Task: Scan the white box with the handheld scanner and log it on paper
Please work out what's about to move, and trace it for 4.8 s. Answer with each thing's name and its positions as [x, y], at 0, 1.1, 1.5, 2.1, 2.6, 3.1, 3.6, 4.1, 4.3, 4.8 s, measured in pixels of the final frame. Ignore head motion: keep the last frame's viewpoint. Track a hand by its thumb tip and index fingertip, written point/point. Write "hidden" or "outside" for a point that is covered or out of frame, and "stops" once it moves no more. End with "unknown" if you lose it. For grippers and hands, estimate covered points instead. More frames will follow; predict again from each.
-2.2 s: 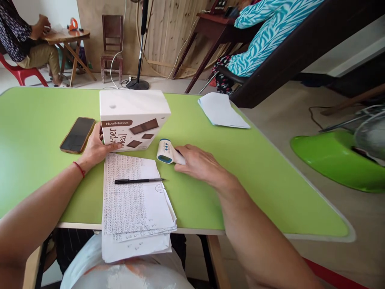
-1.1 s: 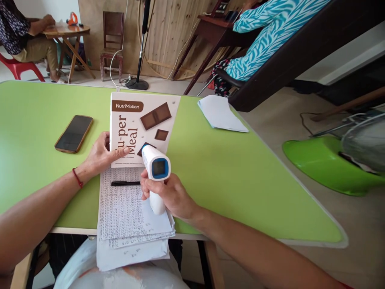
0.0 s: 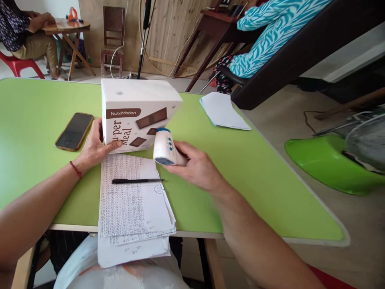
white and blue handheld scanner: [167, 149] [177, 154] stops
black pen: [137, 181] [182, 148] [179, 171] [174, 172] [174, 171] [174, 171] [174, 171] [173, 170] [174, 170] [174, 179]
left hand: [123, 144]/[111, 122] [126, 160]/[127, 161] [135, 181]/[138, 168] [134, 181]/[138, 168] [134, 180]/[138, 167] [133, 181]/[137, 167] [134, 181]/[137, 168] [134, 180]/[137, 167] [133, 180]/[137, 167] [134, 176]/[135, 166]
right hand: [163, 166]/[162, 149] [166, 167]/[170, 167] [150, 168]/[153, 169] [150, 169]/[153, 172] [150, 168]/[154, 171] [150, 169]/[155, 172] [151, 169]/[156, 173] [151, 168]/[156, 171] [153, 168]/[157, 171] [165, 164]/[162, 165]

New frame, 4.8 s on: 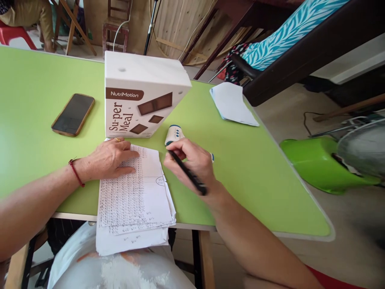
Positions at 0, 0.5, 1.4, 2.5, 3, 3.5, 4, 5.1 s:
white NutriMotion box: [143, 96] [144, 103] [145, 113] [147, 112] [147, 112] [139, 97] [141, 100] [144, 99]
white and blue handheld scanner: [176, 135] [176, 135] [167, 167] [160, 162] [162, 162] [178, 133] [173, 141] [179, 144]
black pen: [186, 172] [136, 184] [136, 184] [136, 184] [136, 184] [136, 184] [136, 184] [143, 162]
right hand: [169, 155]/[166, 156] [169, 160]/[161, 155] [156, 179]/[157, 175] [151, 175]/[145, 174] [155, 175]/[150, 173] [175, 145]/[176, 133] [173, 151]/[169, 143] [161, 161]/[156, 164]

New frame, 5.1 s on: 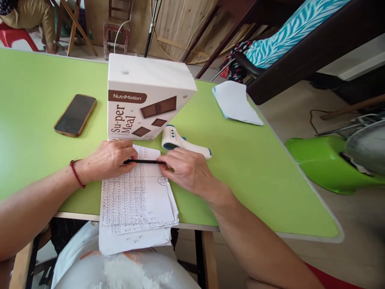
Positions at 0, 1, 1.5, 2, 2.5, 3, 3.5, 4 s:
black pen: [146, 161] [185, 164] [183, 165] [184, 164] [186, 165] [187, 163] [187, 165] [195, 175]
left hand: [133, 160]/[132, 161] [134, 170]/[140, 161] stops
right hand: [163, 161]/[158, 164] [154, 160]/[158, 164] [153, 161]/[158, 165] [154, 161]/[159, 164] [155, 160]/[159, 164] [157, 160]/[161, 164] [157, 160]/[162, 164] [174, 154]/[170, 158]

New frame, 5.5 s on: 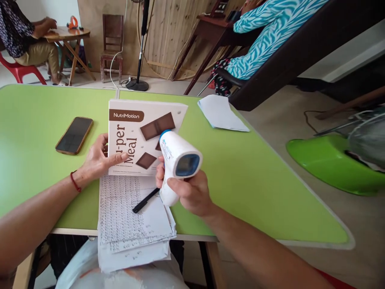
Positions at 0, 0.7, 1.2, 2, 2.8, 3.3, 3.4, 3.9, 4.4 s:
white NutriMotion box: [144, 136] [147, 137] [147, 136] [135, 115] [136, 119] stops
white and blue handheld scanner: [177, 163] [171, 162] [171, 162] [190, 144] [171, 157] stops
black pen: [146, 200] [146, 200] [146, 200] [146, 200] [146, 200] [200, 162] [191, 165] [181, 175] [179, 177]
left hand: [129, 156]/[118, 139] [132, 161]/[120, 140] [131, 163]/[122, 140] [122, 152]/[112, 127] [116, 142]/[98, 121] [132, 176]/[133, 168] [133, 181]/[136, 169] [133, 181]/[141, 171] [134, 181]/[141, 172]
right hand: [162, 180]/[163, 175] [158, 177]/[158, 176] [158, 179]/[158, 177] [174, 165]/[177, 157] [171, 176]/[165, 176] [168, 166]/[171, 166] [162, 170]/[164, 169] [153, 172]/[159, 177] [148, 172]/[157, 178]

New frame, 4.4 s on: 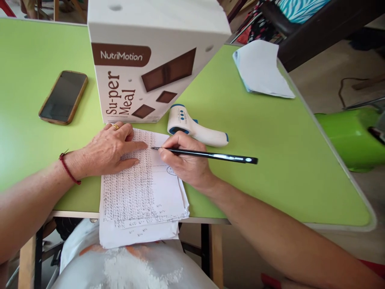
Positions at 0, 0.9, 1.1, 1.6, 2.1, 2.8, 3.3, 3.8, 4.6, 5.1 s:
white NutriMotion box: [150, 59] [150, 59] [150, 59] [150, 59] [150, 59] [150, 59] [150, 59] [144, 63] [159, 72] [168, 88]
white and blue handheld scanner: [194, 128] [194, 128] [194, 128] [194, 128] [194, 128] [194, 128] [194, 128] [186, 125] hidden [241, 136]
black pen: [205, 155] [207, 156] [207, 156] [209, 156] [209, 156] [210, 155] [161, 169] [145, 177] stops
left hand: [137, 158]/[145, 147] [136, 158]/[145, 146] [136, 158]/[145, 146] [136, 159]/[144, 147] [135, 159]/[144, 146] [135, 159]/[144, 146] [132, 143]/[134, 140] [121, 108]/[104, 63] [138, 122]/[119, 94] [141, 132]/[123, 96]
right hand: [156, 148]/[167, 154] [157, 149]/[168, 154] [159, 149]/[170, 155] [161, 150]/[170, 155] [163, 150]/[170, 154] [164, 149]/[170, 154] [181, 150]/[172, 156] [187, 135]/[185, 123] [233, 176]/[207, 142] [193, 168]/[182, 159]

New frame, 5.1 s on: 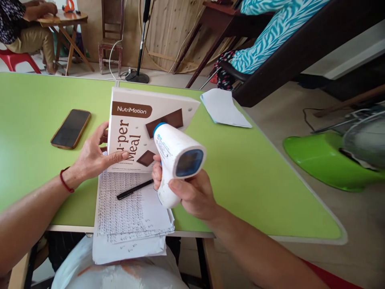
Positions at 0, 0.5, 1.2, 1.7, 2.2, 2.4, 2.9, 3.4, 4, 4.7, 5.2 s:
white NutriMotion box: [148, 128] [148, 129] [148, 128] [132, 111] stops
white and blue handheld scanner: [176, 161] [168, 160] [170, 160] [178, 138] [172, 148] [177, 152] stops
black pen: [135, 189] [135, 189] [135, 189] [135, 189] [135, 189] [135, 189] [186, 163] [179, 172] [171, 176] stops
left hand: [132, 156]/[121, 130] [133, 157]/[122, 131] [132, 158]/[122, 129] [120, 140]/[104, 108] [119, 140]/[99, 111] [112, 138]/[99, 121] [128, 164]/[128, 163] [132, 180]/[137, 172] stops
right hand: [164, 181]/[160, 176] [156, 179]/[154, 175] [158, 181]/[155, 174] [172, 157]/[174, 138] [174, 158]/[172, 147] [170, 167]/[163, 164] [171, 168]/[171, 170] [149, 172]/[154, 173] [146, 172]/[151, 176] stops

